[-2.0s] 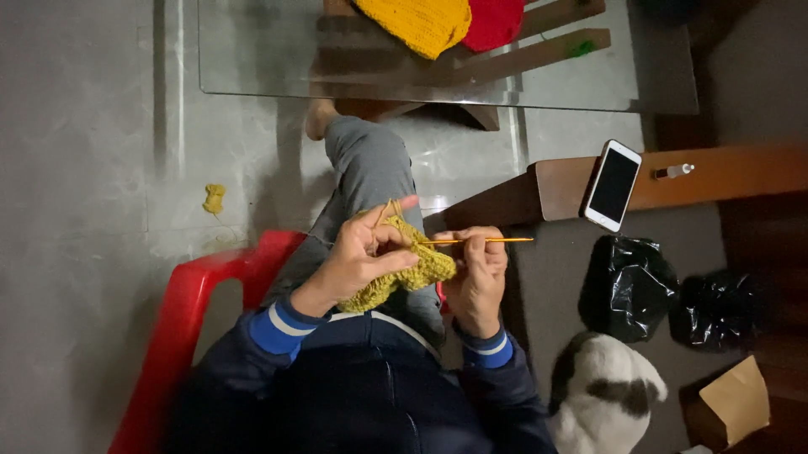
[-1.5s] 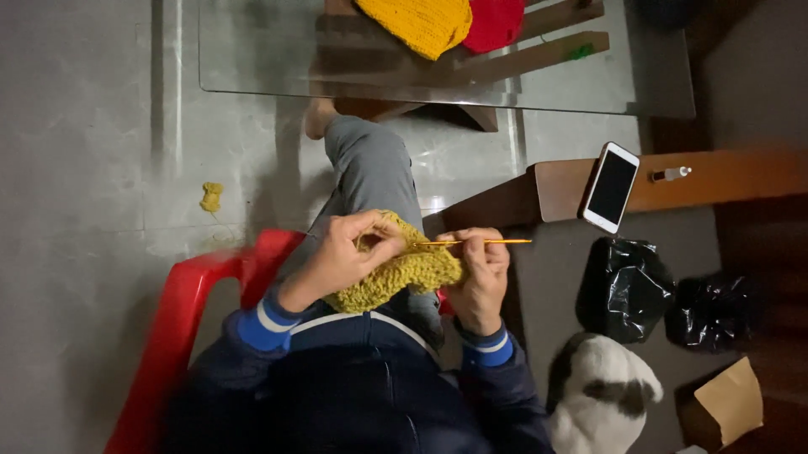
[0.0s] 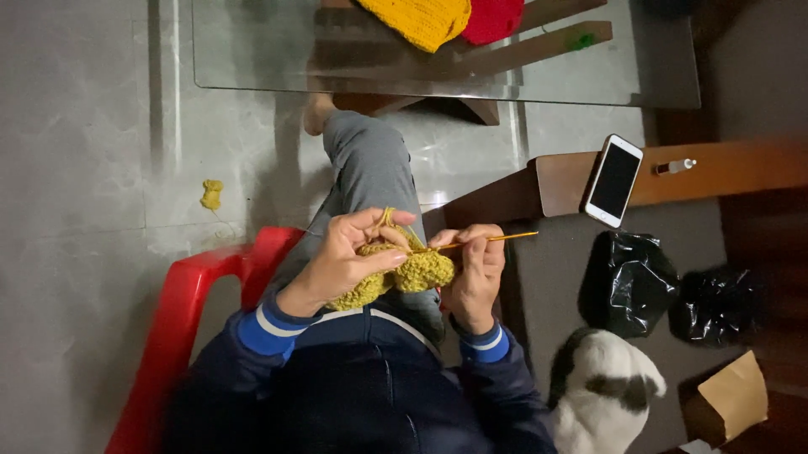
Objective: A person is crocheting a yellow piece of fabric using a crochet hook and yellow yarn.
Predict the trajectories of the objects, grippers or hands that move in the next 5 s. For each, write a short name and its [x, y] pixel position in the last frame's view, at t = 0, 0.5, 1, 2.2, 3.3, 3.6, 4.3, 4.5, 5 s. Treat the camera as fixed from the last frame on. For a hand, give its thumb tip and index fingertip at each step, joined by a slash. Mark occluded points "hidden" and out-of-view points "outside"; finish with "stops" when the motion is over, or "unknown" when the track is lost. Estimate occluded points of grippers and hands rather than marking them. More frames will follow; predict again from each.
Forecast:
gold crochet hook: [482, 240] [486, 254] [439, 287] [484, 239] [471, 266] [478, 260] [466, 265] [466, 271] [472, 279]
left hand: [407, 258]/[411, 213] [403, 255]/[407, 216] [418, 255]/[409, 213] [386, 224]/[382, 200] [399, 256]/[385, 175] [398, 247]/[401, 186] [417, 252]/[413, 199] [410, 250]/[408, 200] [399, 250]/[397, 228]
right hand: [481, 236]/[466, 240] [473, 247]/[464, 253] [412, 263]/[420, 259] [481, 231]/[468, 238] [454, 256]/[450, 245] [471, 255]/[459, 257] [453, 262]/[446, 245] [452, 269]/[447, 252] [463, 273]/[455, 264]

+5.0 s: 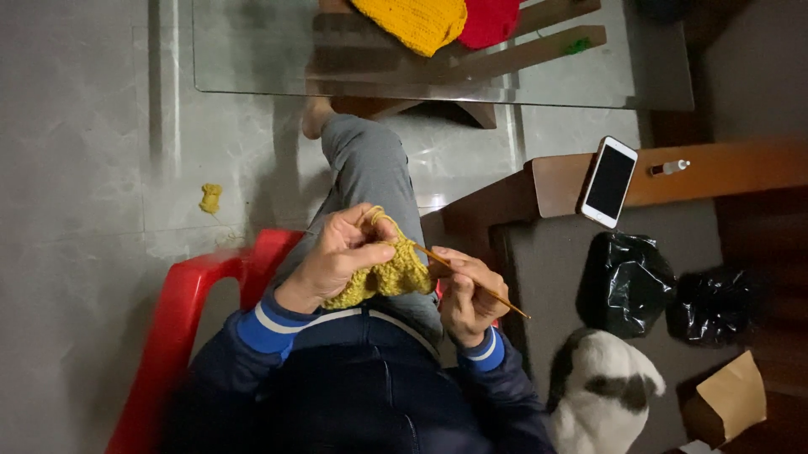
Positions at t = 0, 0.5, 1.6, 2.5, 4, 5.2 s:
left hand: [397, 252]/[395, 231] [421, 262]/[403, 184] [418, 265]/[409, 205] [403, 243]/[400, 200] [381, 255]/[396, 215] [410, 247]/[408, 234]
right hand: [461, 275]/[453, 266] [443, 263]/[441, 252] [436, 267]/[437, 255] [434, 262]/[432, 248] [459, 273]/[450, 266] [458, 258]/[456, 256]

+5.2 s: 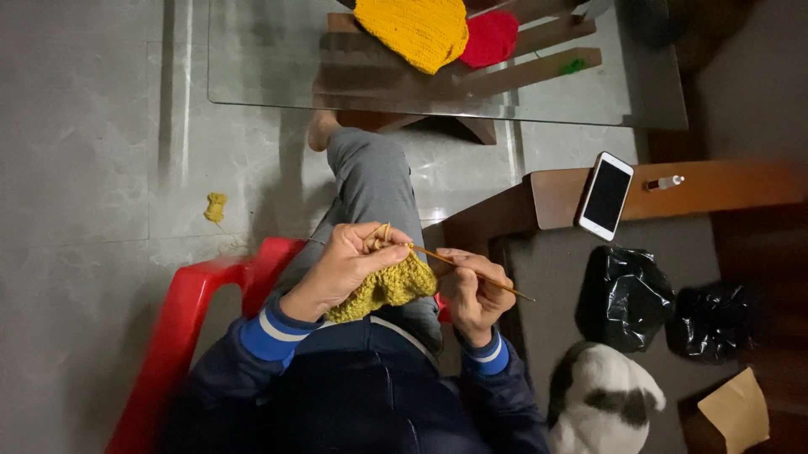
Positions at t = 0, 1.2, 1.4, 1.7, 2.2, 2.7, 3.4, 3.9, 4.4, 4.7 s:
gold crochet hook: [471, 272] [425, 259] [427, 259] [486, 258] [467, 263] [463, 264] [458, 261] [451, 274] [448, 254] [457, 252]
right hand: [459, 266]/[458, 264] [424, 250]/[417, 253] [425, 249]/[418, 251] [514, 253]/[478, 241] [469, 258]/[450, 254] [467, 260]/[446, 256] [458, 254]/[437, 253] [421, 265]/[432, 257] [441, 249]/[434, 249] [448, 246]/[441, 249]

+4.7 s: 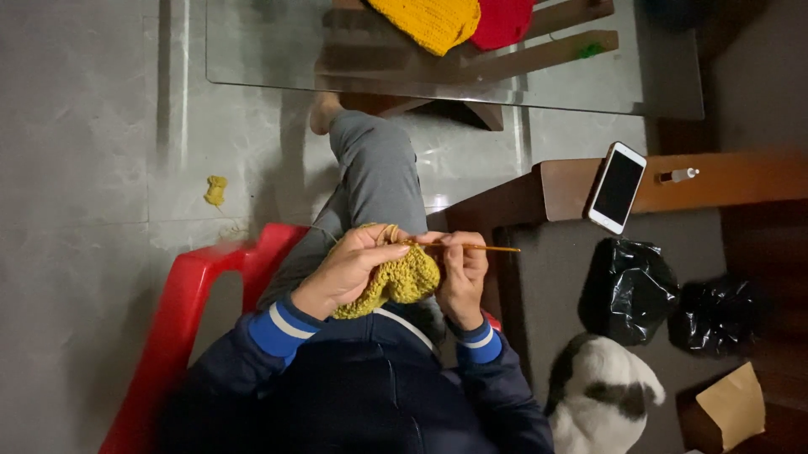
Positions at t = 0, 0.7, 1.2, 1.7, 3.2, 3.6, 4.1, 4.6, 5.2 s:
gold crochet hook: [463, 246] [472, 247] [473, 251] [465, 270] [468, 260] [464, 270] [466, 279] [458, 249] [461, 242]
right hand: [454, 239]/[446, 242] [468, 240]/[460, 240] [464, 243]/[457, 243] [449, 258]/[443, 259] [446, 253]/[448, 260] [439, 259]/[439, 274] [432, 254]/[433, 252] [448, 245]/[435, 239] [460, 236]/[453, 236]

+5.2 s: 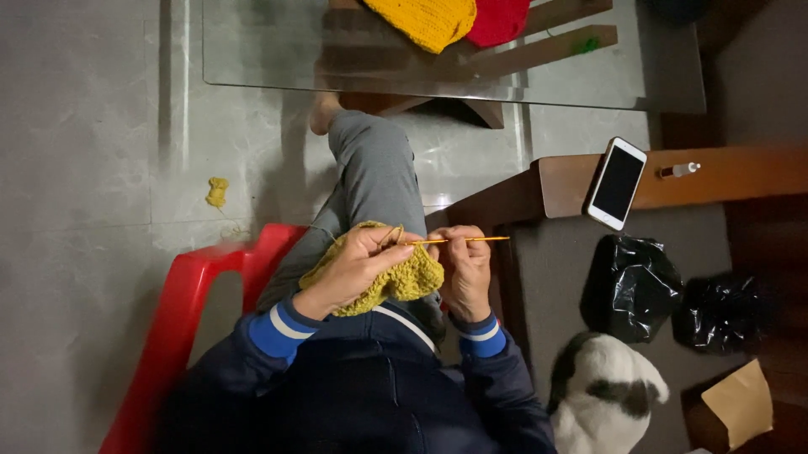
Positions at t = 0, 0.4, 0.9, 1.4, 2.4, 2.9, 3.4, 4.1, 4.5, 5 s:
gold crochet hook: [460, 240] [468, 240] [466, 243] [466, 246] [466, 273] [472, 248] [472, 254] [470, 240] [469, 242] [460, 244]
left hand: [416, 250]/[423, 242] [397, 232]/[402, 205] [418, 269]/[415, 210] [414, 267]/[414, 216] [393, 276]/[428, 230] [413, 269]/[420, 225] [429, 265]/[420, 203] [422, 259]/[419, 218] [413, 255]/[418, 224] [417, 266]/[421, 239]
right hand: [459, 234]/[451, 234] [466, 235]/[457, 236] [466, 240]/[456, 238] [463, 242]/[454, 242] [446, 269]/[442, 267] [473, 244]/[462, 243] [457, 246]/[452, 244] [475, 234]/[467, 232] [472, 237]/[462, 237] [464, 243]/[456, 241]

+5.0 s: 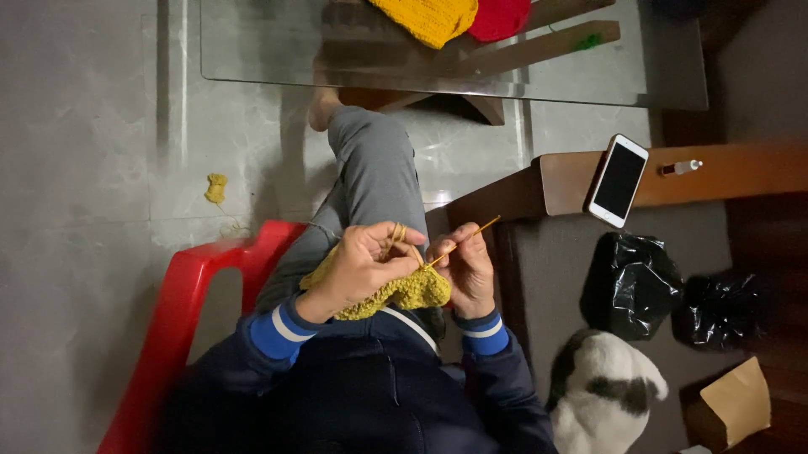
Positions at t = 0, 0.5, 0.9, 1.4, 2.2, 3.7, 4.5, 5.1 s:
mustard-yellow crochet piece: [396, 289] [396, 281] [394, 281] [398, 283] [398, 290] [399, 282] [395, 287] [405, 245]
gold crochet hook: [462, 242] [464, 242] [465, 247] [465, 243] [465, 247] [458, 228] [472, 242] [465, 219]
left hand: [419, 264]/[423, 237] [415, 253]/[415, 223] [414, 255]/[413, 225] [417, 258]/[417, 227] [425, 276]/[430, 237] [421, 257]/[370, 156] [408, 259]/[404, 183] [409, 229]/[393, 192]
right hand: [465, 241]/[458, 239] [465, 240]/[460, 237] [459, 248]/[461, 241] [465, 238]/[458, 235] [465, 242]/[457, 239] [461, 222]/[452, 221] [466, 238]/[463, 237] [455, 209]/[441, 212]

